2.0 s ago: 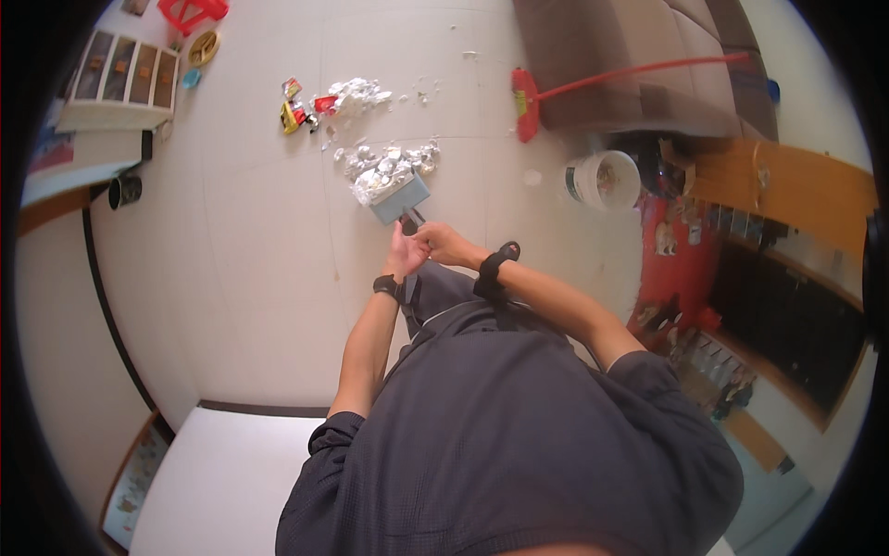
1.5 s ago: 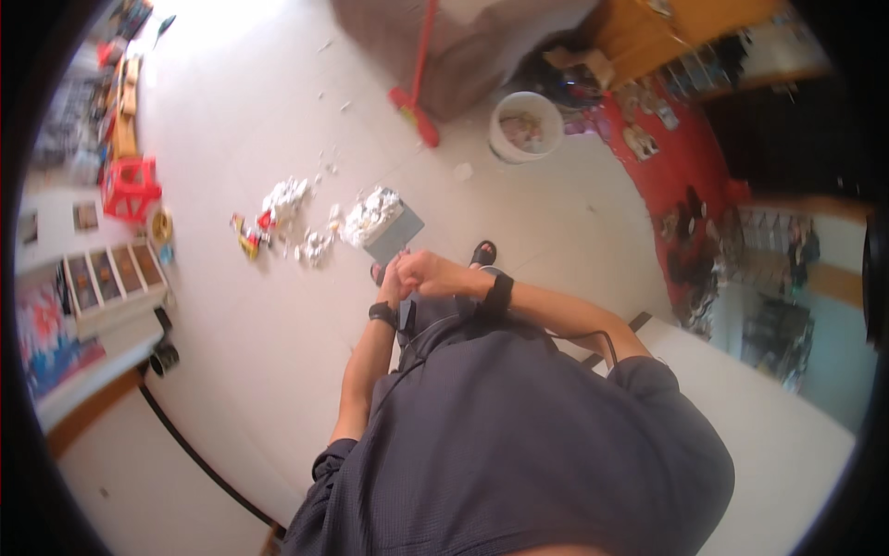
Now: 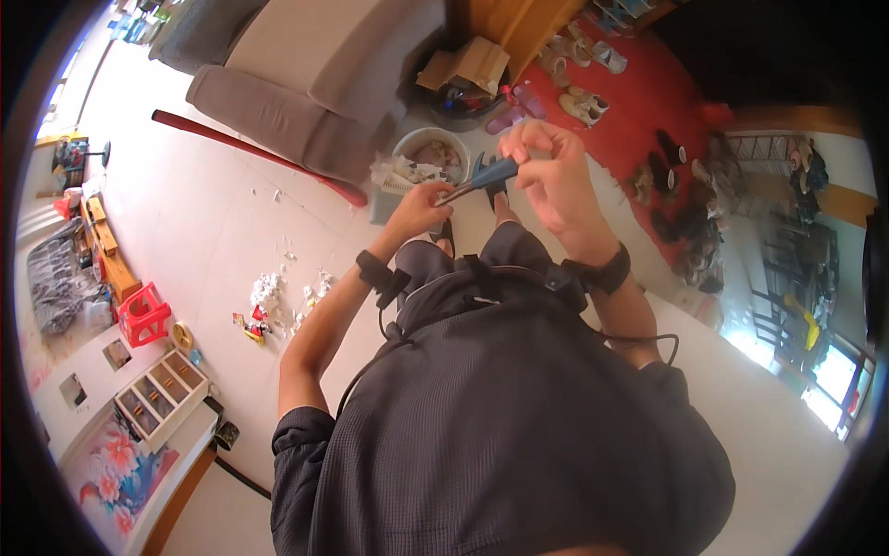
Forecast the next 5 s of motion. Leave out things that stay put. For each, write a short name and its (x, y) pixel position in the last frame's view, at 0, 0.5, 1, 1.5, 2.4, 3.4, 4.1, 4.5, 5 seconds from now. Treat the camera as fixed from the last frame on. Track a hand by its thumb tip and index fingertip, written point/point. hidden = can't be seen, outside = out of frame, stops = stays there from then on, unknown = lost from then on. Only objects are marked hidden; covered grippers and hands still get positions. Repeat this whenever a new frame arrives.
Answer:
blue-gray long-handled dustpan: (388, 206) (397, 183) (390, 184) (392, 186) (447, 232) (379, 303) (385, 287) (377, 293) (375, 287)
bunch of crumpled white paper scraps: (400, 172) (423, 142) (427, 133) hidden hidden hidden hidden hidden hidden
left hand: (449, 206)/(454, 192) (466, 144)/(457, 150) (472, 128)/(457, 138) (484, 127)/(464, 138) (441, 233)/(432, 238) (369, 348)/(370, 331) (375, 319)/(375, 308) (386, 318)/(368, 317) (324, 311)/(327, 297)
right hand: (522, 176)/(539, 154) (538, 45)/(551, 31) (536, 12)/(542, 2) (563, 1)/(558, 1) (440, 311)/(430, 280) (386, 362)/(385, 356) (386, 328)/(383, 330) (388, 327)/(384, 329) (368, 257)/(336, 256)

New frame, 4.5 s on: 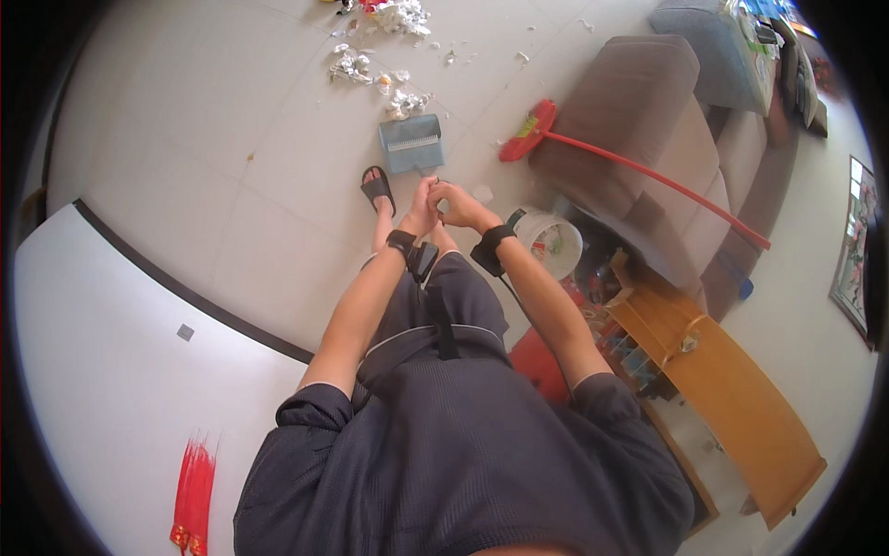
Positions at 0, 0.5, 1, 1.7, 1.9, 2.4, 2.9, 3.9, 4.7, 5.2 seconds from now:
red broom: (632, 165) (632, 165) (632, 165) (643, 74) (554, 35) (370, 64) (357, 78) (462, 64) (437, 126) (404, 109)
bunch of crumpled white paper scraps: (378, 79) (378, 79) (378, 79) (378, 79) (378, 79) (378, 79) (350, 73) (424, 124) (427, 133) (417, 143)
left hand: (447, 205)/(437, 174) (457, 119)/(461, 117) (653, 153)/(657, 132) (706, 133)/(695, 130) (678, 34)/(660, 45) (436, 69)/(414, 84) (420, 81)/(406, 92) (539, 74)/(505, 78) (459, 104)/(432, 105) (432, 74)/(414, 90)
right hand: (439, 212)/(438, 207) (524, 193)/(529, 154) (644, 154)/(669, 164) (606, 72)/(602, 61) (502, 36)/(496, 40) (366, 77)/(364, 77) (359, 91)/(359, 92) (442, 77)/(434, 77) (425, 104)/(415, 96) (387, 95)/(365, 64)

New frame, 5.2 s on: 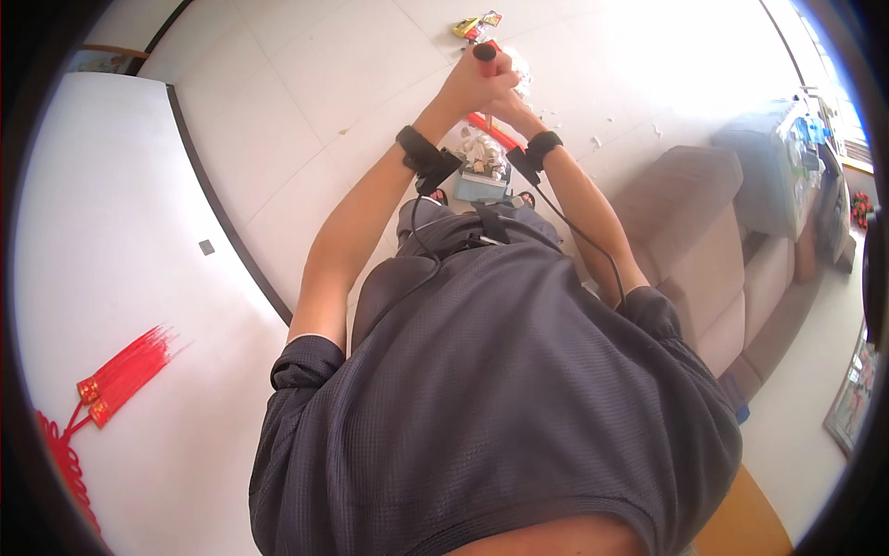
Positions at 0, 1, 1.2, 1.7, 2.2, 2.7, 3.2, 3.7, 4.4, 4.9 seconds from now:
red broom: (486, 104) (449, 82) (480, 93) (494, 113) (487, 90) (472, 86) (524, 117) (522, 102) (524, 112) (520, 129)
bunch of crumpled white paper scraps: (482, 153) (449, 133) (466, 147) (474, 153) (483, 158) stops
left hand: (515, 76)/(500, 82) (479, 46)/(462, 55) (511, 55)/(495, 62) (534, 51)/(521, 59) (534, 36)/(520, 53) (499, 76)/(494, 83) (564, 81)/(549, 87) (587, 56)/(565, 65) (568, 70)/(551, 76) (582, 74)/(569, 85)
right hand: (477, 96)/(470, 68) (447, 94)/(446, 88) (470, 107)/(467, 103) (482, 104)/(479, 96) (469, 76)/(466, 61) (459, 97)/(454, 83) (501, 128)/(498, 116) (514, 99)/(519, 87) (505, 107)/(510, 98) (513, 115)/(520, 112)

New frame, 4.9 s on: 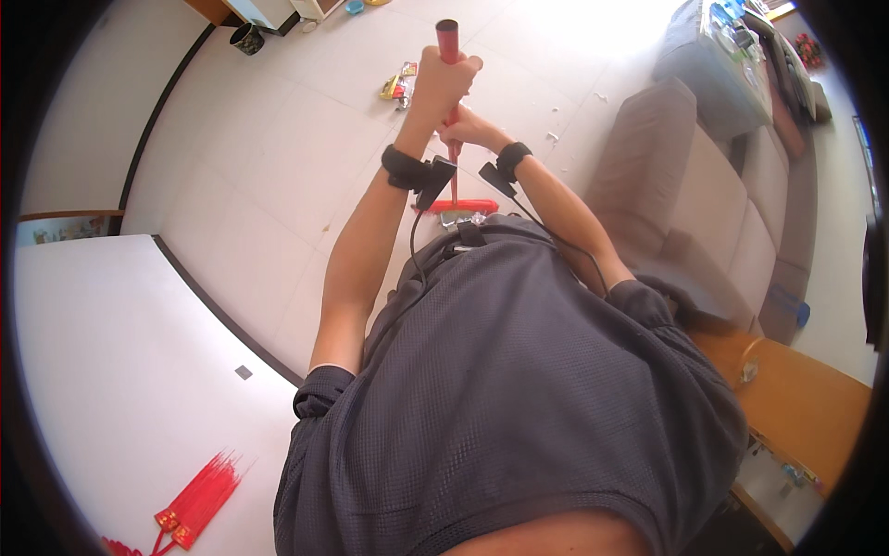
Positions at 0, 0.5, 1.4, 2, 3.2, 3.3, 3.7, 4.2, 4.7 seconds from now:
blue-gray long-handled dustpan: (461, 220) (461, 220) (461, 220) (461, 220) (461, 220) (461, 220) (461, 220) (438, 201) (446, 201)
red broom: (453, 142) (451, 103) (449, 124) (546, 106) (635, 176) stops
left hand: (474, 59)/(468, 75) (502, 24)/(485, 38) (507, 30)/(489, 48) (663, 49)/(636, 52) (615, 130)/(612, 111) (599, 125)/(596, 113) (417, 155)/(419, 159) (425, 258)/(436, 239) (486, 233)/(484, 218)
right hand: (444, 134)/(449, 128) (436, 89)/(435, 87) (442, 121)/(453, 114) (539, 91)/(551, 93) (594, 191)/(609, 192) (582, 192)/(593, 190) (466, 207)/(459, 182) (430, 231)/(429, 219) (512, 204)/(518, 196)

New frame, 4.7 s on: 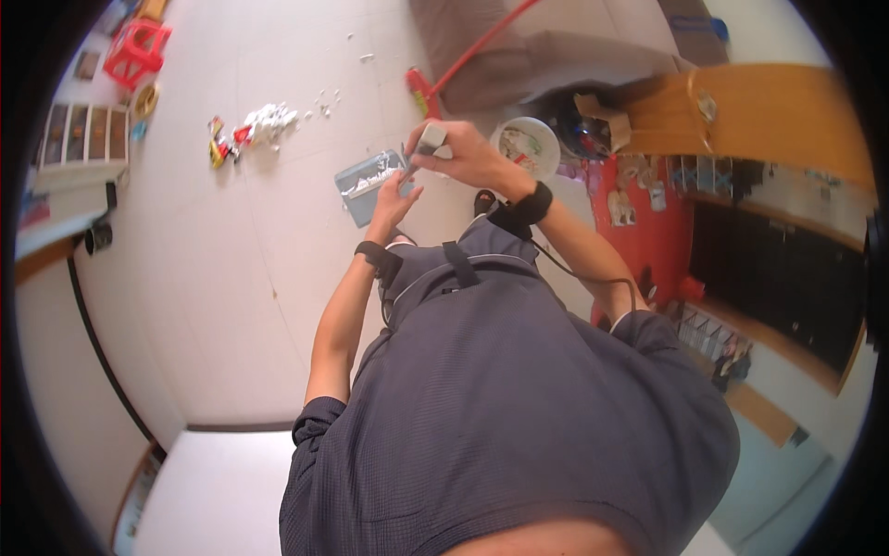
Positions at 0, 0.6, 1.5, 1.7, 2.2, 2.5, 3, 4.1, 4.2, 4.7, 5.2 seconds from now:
blue-gray long-handled dustpan: (371, 188) (513, 128) (552, 109) (549, 116) (544, 123) (517, 198) (366, 349) (187, 217) (177, 224) (195, 232) (349, 284)
bunch of crumpled white paper scraps: (368, 181) (482, 123) hidden hidden hidden hidden hidden hidden hidden hidden hidden
left hand: (424, 184)/(412, 174) (577, 140)/(559, 140) (596, 143)/(584, 141) (590, 147)/(576, 143) (578, 149)/(568, 147) (522, 182)/(510, 180) (384, 306)/(377, 299) (210, 250)/(216, 246) (202, 256)/(205, 250) (217, 268)/(222, 248) (223, 203)/(236, 184)
right hand: (422, 156)/(420, 144) (714, 99)/(708, 90) (712, 127)/(707, 131) (712, 132)/(710, 135) (702, 122)/(701, 124) (617, 136)/(625, 133) (360, 347)/(375, 344) (181, 270)/(179, 265) (174, 278)/(175, 270) (210, 273)/(209, 251) (331, 173)/(331, 169)

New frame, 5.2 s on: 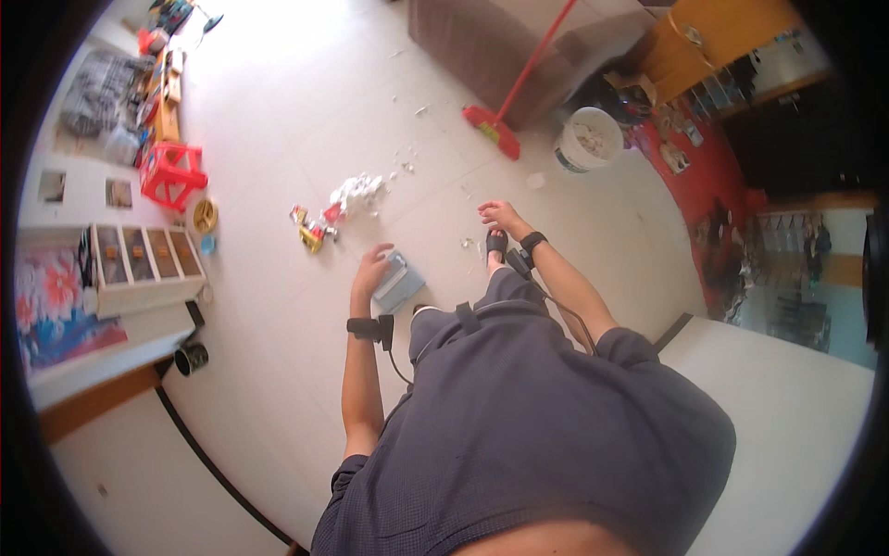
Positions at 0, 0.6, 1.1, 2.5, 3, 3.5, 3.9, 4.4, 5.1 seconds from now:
red broom: (529, 65) (529, 65) (554, 45) (535, 195) (538, 207) (577, 224) (525, 236) (512, 224) (497, 230)
left hand: (386, 264)/(390, 245) (527, 111)/(533, 110) outside (592, 183)/(590, 170) (619, 216)/(605, 199) (625, 209)/(625, 193) (543, 208)/(552, 199) (536, 186)/(540, 177) (510, 198)/(512, 192)
right hand: (479, 210)/(473, 208) (580, 82)/(574, 79) outside (560, 181)/(563, 190) (556, 196)/(558, 201) (595, 220)/(592, 226) (553, 233)/(555, 240) (535, 210)/(536, 217) (514, 199)/(514, 201)

